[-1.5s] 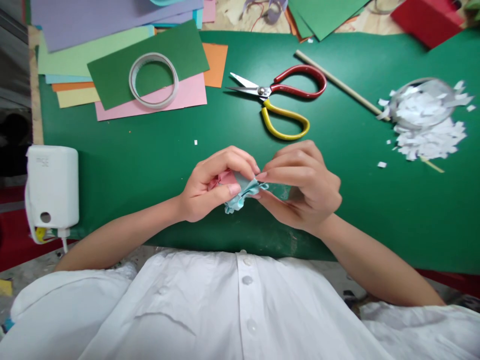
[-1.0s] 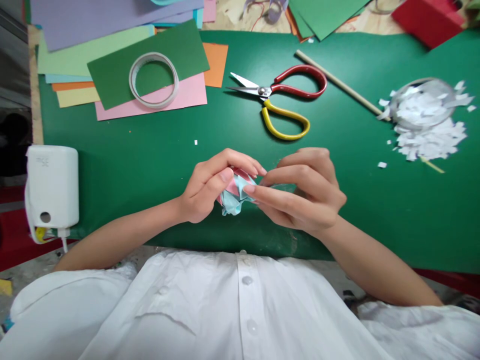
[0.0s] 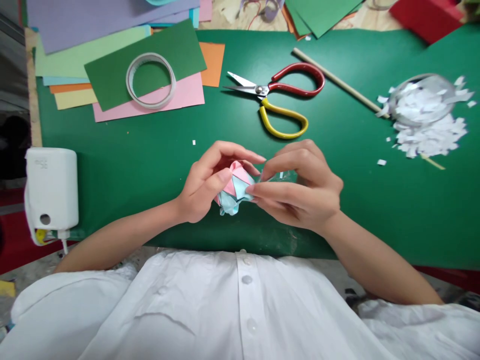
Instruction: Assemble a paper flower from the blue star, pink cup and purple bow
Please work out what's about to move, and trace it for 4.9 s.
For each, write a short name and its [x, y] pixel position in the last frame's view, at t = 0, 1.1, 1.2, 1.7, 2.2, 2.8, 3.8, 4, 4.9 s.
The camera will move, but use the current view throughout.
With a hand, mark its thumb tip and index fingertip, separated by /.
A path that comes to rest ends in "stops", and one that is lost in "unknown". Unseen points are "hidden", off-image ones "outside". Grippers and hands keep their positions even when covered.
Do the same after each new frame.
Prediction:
left hand: [232, 171]/[258, 162] [236, 181]/[263, 165] [236, 182]/[262, 165] [235, 188]/[262, 170] [240, 186]/[257, 170] [244, 182]/[254, 170] [247, 188]/[255, 180] [245, 188]/[252, 180] [247, 186]/[257, 168]
right hand: [253, 188]/[249, 192] [257, 186]/[254, 195] [255, 189]/[253, 197] [254, 188]/[244, 192] [249, 197]/[250, 195] [241, 195]/[250, 188] [245, 195]/[254, 192] [244, 189]/[252, 189] [252, 175]/[259, 161]

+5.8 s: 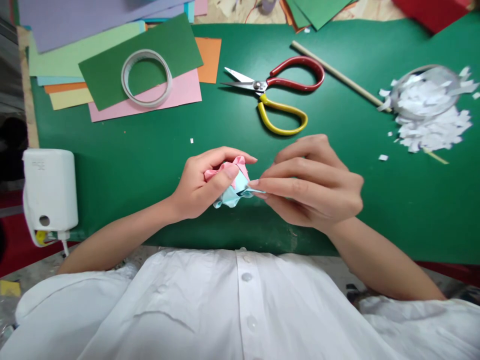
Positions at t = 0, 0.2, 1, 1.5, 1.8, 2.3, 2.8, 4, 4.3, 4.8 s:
pink and blue folded paper flower: [232, 182] [233, 186] [233, 192] [241, 175] [243, 177] [243, 180] [243, 179] [245, 187] stops
left hand: [243, 165]/[255, 164] [242, 168]/[256, 169] [245, 186]/[258, 180] [251, 216]/[250, 146] [256, 197]/[254, 159] [259, 206]/[257, 160] [256, 203]/[252, 160] [258, 215]/[269, 167] [258, 208]/[269, 166] [253, 209]/[268, 165]
right hand: [250, 191]/[246, 193] [248, 188]/[244, 192] [245, 189]/[249, 195] [261, 173]/[264, 180] [256, 180]/[260, 182] [262, 192]/[260, 198] [259, 187]/[264, 190] [251, 181]/[255, 164] [258, 175]/[254, 173] [251, 180]/[255, 164]

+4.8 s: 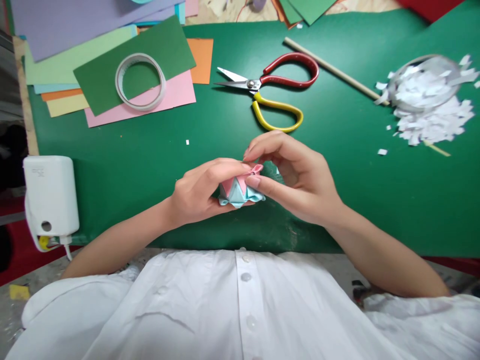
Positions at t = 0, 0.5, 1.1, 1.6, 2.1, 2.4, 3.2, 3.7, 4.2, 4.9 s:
pink and blue folded paper flower: [241, 186] [231, 168] [236, 176] [234, 169] [232, 169] [234, 176] [234, 178] [233, 161] [247, 162] [248, 160]
left hand: [250, 209]/[260, 166] [250, 213]/[222, 149] [251, 214]/[238, 151] [244, 204]/[229, 143] [252, 211]/[241, 147] [250, 207]/[241, 158] [253, 211]/[240, 160] [244, 198]/[228, 147] [242, 187]/[239, 142] [244, 188]/[236, 137]
right hand: [245, 180]/[248, 165] [256, 185]/[269, 170] [250, 180]/[259, 176] [284, 170]/[268, 156] [250, 193]/[257, 182] [247, 187]/[253, 180] [260, 166]/[257, 161] [241, 183]/[245, 151] [245, 182]/[265, 149] [249, 182]/[273, 142]

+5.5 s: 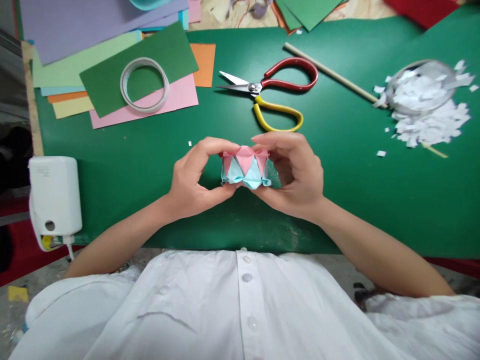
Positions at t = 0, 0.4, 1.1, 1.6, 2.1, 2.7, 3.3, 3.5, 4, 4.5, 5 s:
pink and blue folded paper flower: [245, 167] [247, 162] [248, 161] [248, 159] [254, 153] [243, 162] [247, 163] [252, 163] [248, 168] [245, 168] [235, 155]
left hand: [239, 185]/[241, 151] [242, 180]/[238, 159] [237, 174]/[251, 162] [239, 173]/[243, 160] [243, 184]/[238, 149] [233, 178]/[246, 171] [237, 188]/[243, 164] [235, 179]/[243, 162] [237, 178]/[236, 157] [236, 182]/[237, 151] [241, 173]/[249, 155]
right hand: [241, 185]/[253, 144] [240, 184]/[254, 145] [242, 180]/[254, 146] [245, 180]/[256, 161] [258, 170]/[275, 157] [239, 183]/[259, 165] [245, 179]/[263, 166] [249, 177]/[265, 167] [248, 179]/[255, 169] [252, 182]/[260, 158] [244, 167]/[246, 168]

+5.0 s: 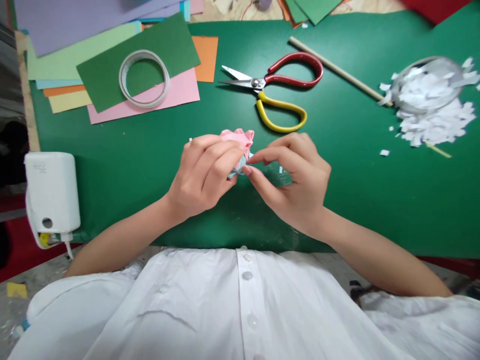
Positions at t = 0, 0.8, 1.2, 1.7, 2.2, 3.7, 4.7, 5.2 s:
pink and blue folded paper flower: [237, 152] [238, 151] [239, 152] [238, 162] [240, 164] [241, 164] [245, 177] [243, 176]
left hand: [243, 171]/[253, 152] [245, 171]/[254, 152] [245, 173]/[257, 153] [234, 171]/[242, 148] [241, 175]/[251, 156] [240, 176]/[256, 167] [257, 199]/[251, 163] [252, 184]/[259, 165]
right hand: [246, 165]/[248, 166] [247, 166]/[249, 169] [248, 165]/[248, 172] [249, 174]/[251, 181] [250, 172]/[253, 176] [249, 163]/[248, 157] [248, 189]/[243, 159] [239, 183]/[242, 158]

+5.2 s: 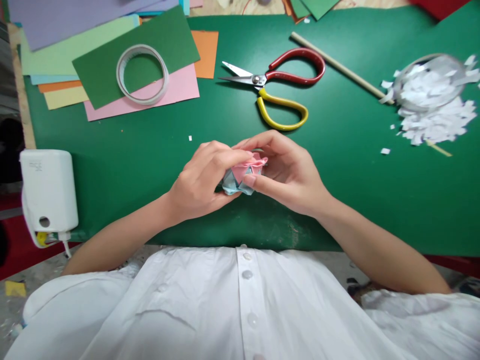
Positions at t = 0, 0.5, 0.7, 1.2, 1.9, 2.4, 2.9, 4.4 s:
pink and blue folded paper flower: [243, 174] [246, 170] [243, 170] [236, 170] [232, 170] [232, 170] [232, 169] [236, 164]
left hand: [253, 182]/[260, 163] [246, 182]/[248, 148] [244, 180]/[243, 150] [239, 179]/[244, 152] [244, 183]/[245, 152] [245, 183]/[248, 154] [243, 181]/[248, 151] [242, 176]/[245, 158]
right hand: [240, 181]/[243, 155] [255, 166]/[248, 154] [255, 170]/[247, 156] [252, 169]/[249, 164] [248, 168]/[251, 167] [250, 170]/[254, 173] [250, 170]/[249, 171] [257, 189]/[254, 198]

